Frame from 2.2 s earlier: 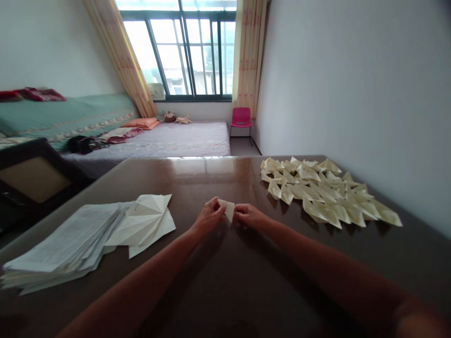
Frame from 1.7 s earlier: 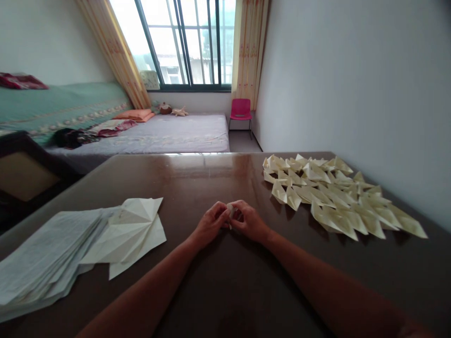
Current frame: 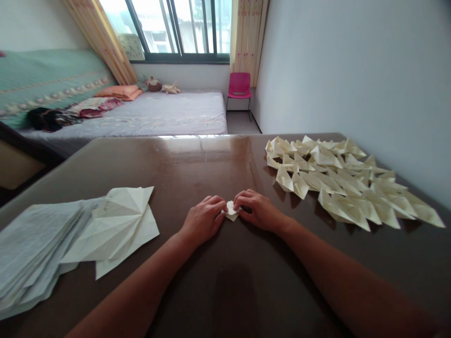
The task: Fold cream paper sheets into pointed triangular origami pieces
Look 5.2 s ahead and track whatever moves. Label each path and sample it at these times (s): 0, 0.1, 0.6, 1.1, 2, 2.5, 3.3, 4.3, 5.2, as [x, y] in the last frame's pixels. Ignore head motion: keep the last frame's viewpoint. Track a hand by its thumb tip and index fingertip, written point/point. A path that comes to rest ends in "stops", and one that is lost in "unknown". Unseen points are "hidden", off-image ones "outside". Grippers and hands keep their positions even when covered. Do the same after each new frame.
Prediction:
small folded cream origami piece: [231, 211] [232, 211] [233, 213] [231, 212] [231, 210] [231, 209] [231, 206] [231, 202] [229, 195]
left hand: [224, 214]/[229, 214] [225, 215]/[229, 217] [233, 219]/[233, 215] [232, 222]/[231, 216] [230, 218]/[229, 218] [231, 217]/[226, 221] [228, 208]/[229, 204] [221, 198]/[221, 197] [224, 201]/[220, 203]
right hand: [241, 212]/[236, 212] [242, 214]/[236, 214] [233, 216]/[229, 204] [238, 221]/[232, 216] [237, 218]/[235, 214] [234, 220]/[235, 220] [235, 208]/[231, 206] [240, 196]/[233, 197] [242, 193]/[239, 193]

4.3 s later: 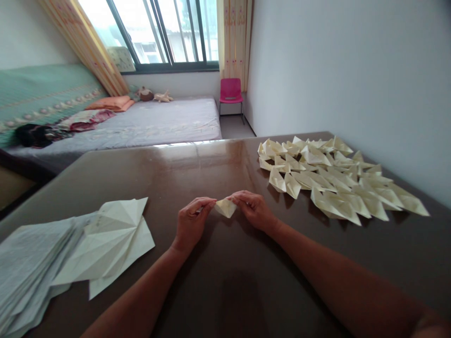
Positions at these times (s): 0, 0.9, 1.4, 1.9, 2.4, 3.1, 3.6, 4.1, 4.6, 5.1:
small folded cream origami piece: [225, 207] [224, 200] [225, 207] [222, 202] [223, 203] [313, 160] hidden hidden hidden hidden
creased cream paper sheet: [104, 241] [104, 241] [104, 241] [104, 241] [104, 241] [104, 241] [140, 241] [177, 242] [217, 242] [225, 248]
left hand: [215, 204]/[216, 204] [219, 208]/[215, 209] [223, 211]/[220, 211] [215, 208]/[216, 207] [214, 209]/[218, 206] [208, 207]/[214, 205] unknown
right hand: [234, 201]/[227, 203] [235, 198]/[233, 198] [229, 213]/[227, 210] [234, 205]/[232, 199] [237, 202]/[233, 202] [312, 163]/[312, 161] [248, 221]/[240, 219] [252, 219]/[242, 213] [256, 255]/[252, 250] [251, 243]/[246, 242]

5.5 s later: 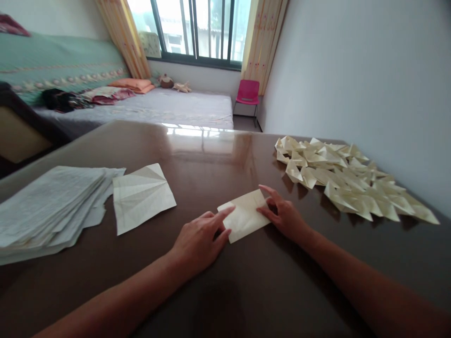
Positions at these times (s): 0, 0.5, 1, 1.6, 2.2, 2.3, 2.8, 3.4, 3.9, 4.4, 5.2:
creased cream paper sheet: [245, 215] [243, 216] [245, 208] [251, 212] [248, 209] [247, 209] [248, 207] [249, 205] [248, 209] [249, 206] [254, 205]
left hand: [228, 231]/[231, 209] [247, 245]/[240, 230] [239, 224]/[242, 217] [236, 228]/[247, 226] [234, 236]/[242, 232] [233, 234]/[240, 230] [249, 246]/[253, 219] [248, 243]/[253, 219] [241, 229]/[235, 226] [247, 221]/[242, 215] [243, 216]/[246, 211]
right hand: [259, 208]/[259, 188] [256, 207]/[251, 199] [261, 222]/[248, 213] [268, 226]/[260, 224] [253, 204]/[253, 192] [253, 204]/[252, 193] [252, 202]/[252, 191] [260, 229]/[247, 215] [268, 224]/[259, 213] [259, 216]/[259, 210] [258, 193]/[255, 183]

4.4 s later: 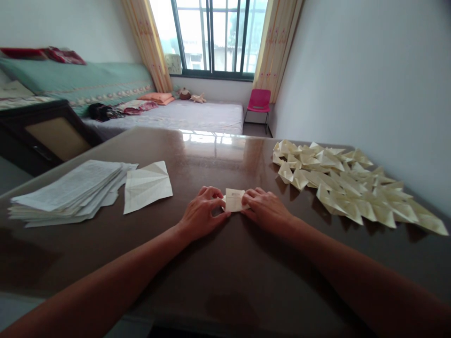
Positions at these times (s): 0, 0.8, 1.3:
left hand: [230, 212]/[226, 208] [225, 207]/[230, 204] [231, 217]/[230, 216]
right hand: [243, 210]/[245, 205] [244, 189]/[244, 181] [242, 221]/[239, 220]

